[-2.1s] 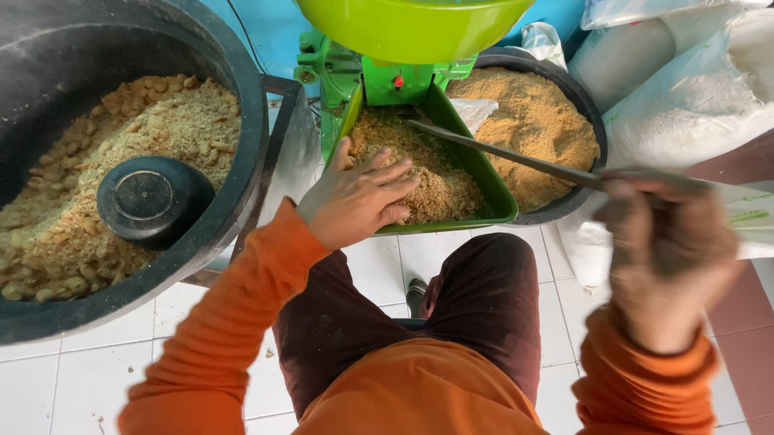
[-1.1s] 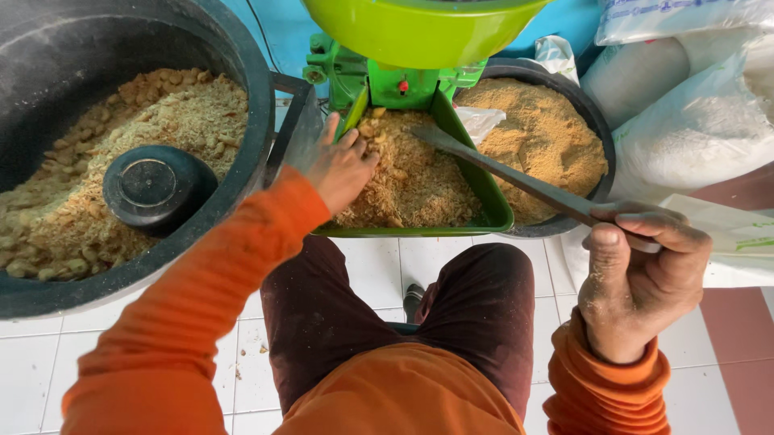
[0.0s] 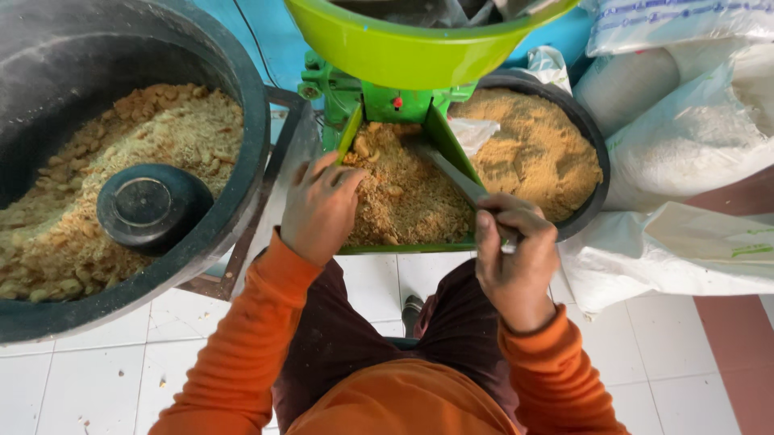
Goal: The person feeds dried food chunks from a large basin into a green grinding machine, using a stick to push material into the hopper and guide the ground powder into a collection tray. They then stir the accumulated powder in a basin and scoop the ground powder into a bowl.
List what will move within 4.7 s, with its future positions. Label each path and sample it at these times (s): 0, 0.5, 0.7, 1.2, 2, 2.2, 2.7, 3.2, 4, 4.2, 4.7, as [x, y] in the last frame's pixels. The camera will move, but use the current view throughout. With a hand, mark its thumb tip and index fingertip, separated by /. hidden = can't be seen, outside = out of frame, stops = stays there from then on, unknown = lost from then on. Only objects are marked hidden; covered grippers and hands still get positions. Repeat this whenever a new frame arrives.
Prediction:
long wooden spatula stick: [462, 182] [456, 172] [453, 175] [435, 164] [428, 178] [422, 171] [391, 147] [400, 165] [426, 189] stops
right hand: [487, 216]/[516, 221] [485, 202]/[514, 207] [471, 208]/[497, 209] [452, 198]/[470, 193] [452, 214]/[465, 209] [444, 207]/[458, 202] [425, 150]/[447, 142] [408, 178]/[421, 168] [458, 217]/[476, 213] [441, 217]/[458, 213] [446, 218]/[463, 219]

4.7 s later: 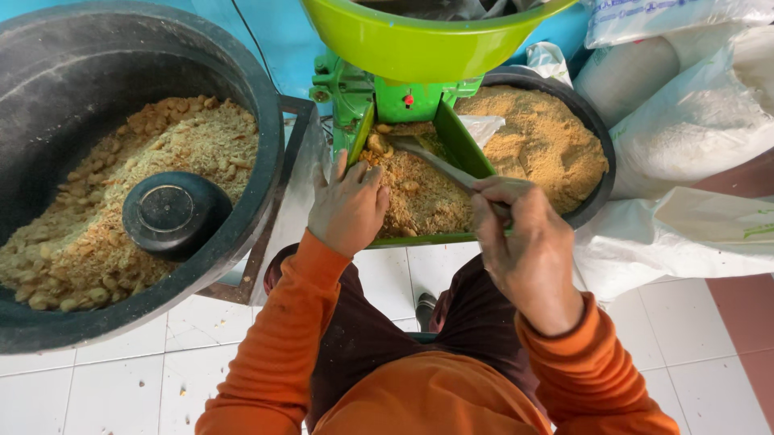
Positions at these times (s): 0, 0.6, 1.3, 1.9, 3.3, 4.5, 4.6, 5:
long wooden spatula stick: [457, 176] [439, 179] [491, 186] [476, 163] [546, 199] [635, 240] [628, 238] [609, 231]
left hand: [384, 191]/[377, 169] [384, 192]/[376, 174] [384, 191]/[376, 171] [384, 193]/[378, 171] [384, 193]/[378, 173] [400, 199]/[390, 184] [376, 225]/[372, 201] [391, 177]/[386, 173]
right hand: [476, 199]/[493, 198] [450, 202]/[467, 195] [518, 207]/[534, 204] [509, 193]/[517, 182] [602, 218]/[622, 216] [762, 307]/[743, 299] [749, 301]/[736, 296] [695, 290]/[705, 293]

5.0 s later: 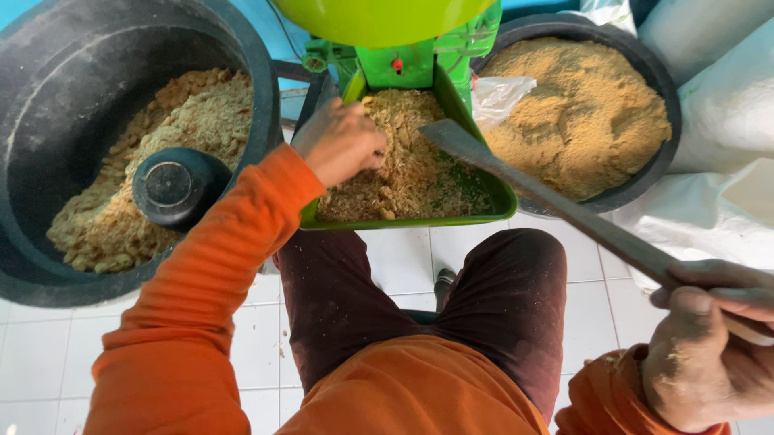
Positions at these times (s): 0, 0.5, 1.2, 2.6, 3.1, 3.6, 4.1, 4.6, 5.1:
long wooden spatula stick: [587, 221] [508, 189] [452, 149] [458, 161] [445, 154] [419, 144] [431, 169] [414, 164] [450, 152]
left hand: [369, 153]/[363, 149] [351, 142]/[358, 142] [357, 113]/[358, 116] [349, 131]/[357, 120] [359, 174]/[358, 165] [356, 175]/[351, 157] [347, 175]/[348, 152] [354, 178]/[349, 167] [352, 151]/[342, 135]
right hand: [679, 300]/[695, 303] [557, 220]/[582, 216] [469, 185]/[480, 178] [479, 201]/[496, 202] [467, 185]/[481, 187] [437, 182]/[445, 183] [473, 201]/[487, 197] [436, 198]/[447, 198] [490, 192]/[503, 188]

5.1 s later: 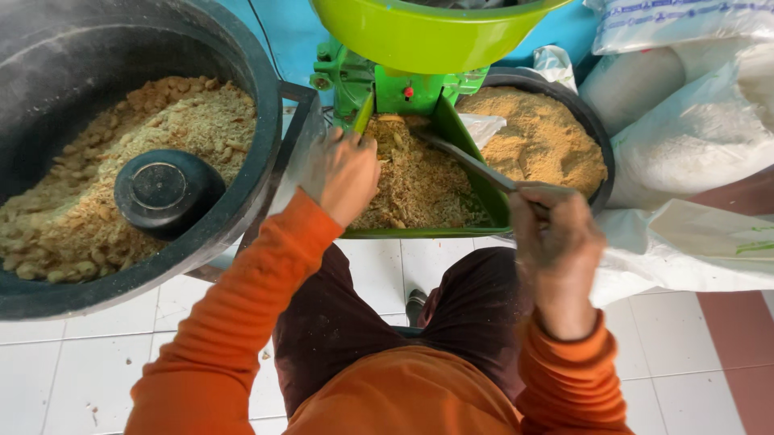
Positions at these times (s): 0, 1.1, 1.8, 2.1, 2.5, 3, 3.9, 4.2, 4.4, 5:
long wooden spatula stick: [484, 169] [456, 159] [433, 159] [427, 152] [466, 160] [454, 171] [508, 180] [479, 167] [473, 165] [542, 222]
left hand: [376, 165]/[367, 150] [367, 171]/[367, 153] [370, 175]/[365, 171] [370, 178]/[365, 171] [370, 178]/[367, 170] [370, 182]/[364, 178] [358, 161]/[369, 151] [371, 135]/[371, 136] [366, 137]/[368, 136] [395, 129]/[392, 120]
right hand: [517, 205]/[530, 201] [474, 194]/[481, 189] [451, 192]/[456, 186] [440, 181]/[446, 174] [508, 184]/[509, 178] [493, 202]/[495, 194] [540, 209]/[542, 202] [503, 207]/[506, 194] [489, 197]/[493, 188] [569, 268]/[578, 247]

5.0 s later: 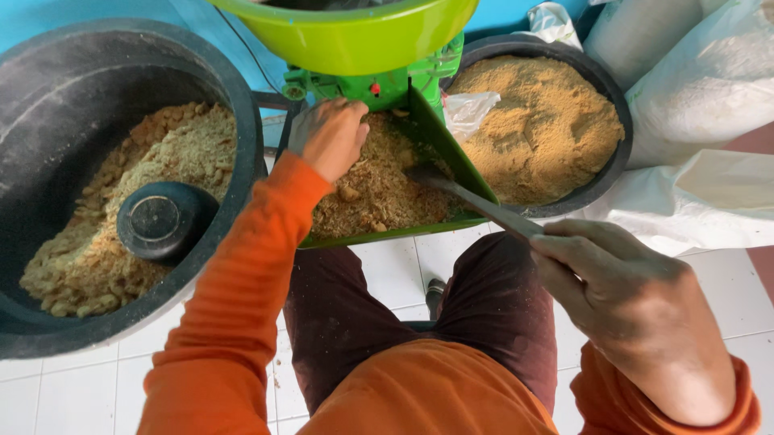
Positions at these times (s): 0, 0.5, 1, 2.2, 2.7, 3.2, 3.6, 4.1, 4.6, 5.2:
long wooden spatula stick: [498, 214] [421, 152] [409, 144] [453, 162] [445, 187] [406, 146] [525, 184] [440, 185] [402, 148] [532, 223]
left hand: [363, 128]/[359, 119] [359, 182]/[354, 166] [344, 181]/[341, 169] [345, 185]/[339, 167] [344, 186]/[338, 172] [346, 190]/[344, 174] [345, 190]/[339, 183] [347, 193]/[339, 188] [347, 193]/[346, 173] [348, 194]/[341, 183]
right hand: [532, 260]/[537, 236] [436, 184]/[439, 177] [427, 166]/[426, 159] [505, 193]/[503, 180] [486, 231]/[486, 217] [421, 175]/[420, 165] [580, 209]/[577, 190] [476, 223]/[476, 213] [418, 177]/[416, 167] [574, 244]/[566, 222]

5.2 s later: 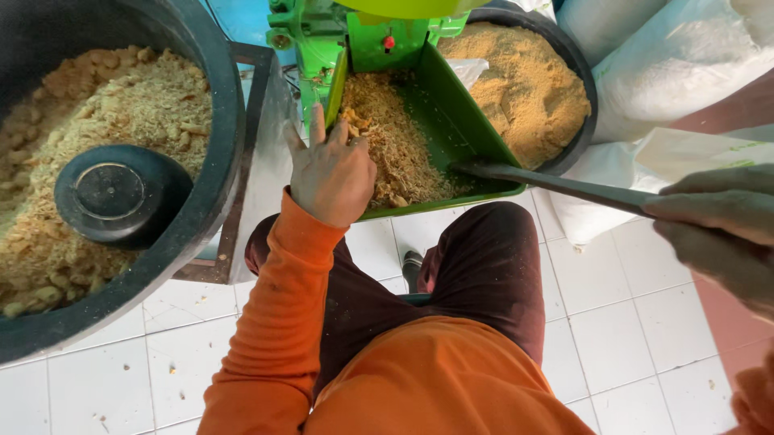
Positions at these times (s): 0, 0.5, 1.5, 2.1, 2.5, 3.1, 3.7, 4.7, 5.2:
long wooden spatula stick: [593, 192] [438, 105] hidden [603, 177] [542, 148] [506, 136] [494, 129] [448, 111] [464, 113]
left hand: [368, 161]/[358, 148] [351, 170]/[347, 166] [381, 191]/[379, 188] [421, 114]/[420, 116] [345, 155]/[344, 154] [355, 139]/[361, 126] [398, 70]/[399, 73] [375, 144]/[379, 132] [372, 149]/[376, 139]
right hand: [641, 213]/[632, 191] [458, 141]/[457, 129] unknown

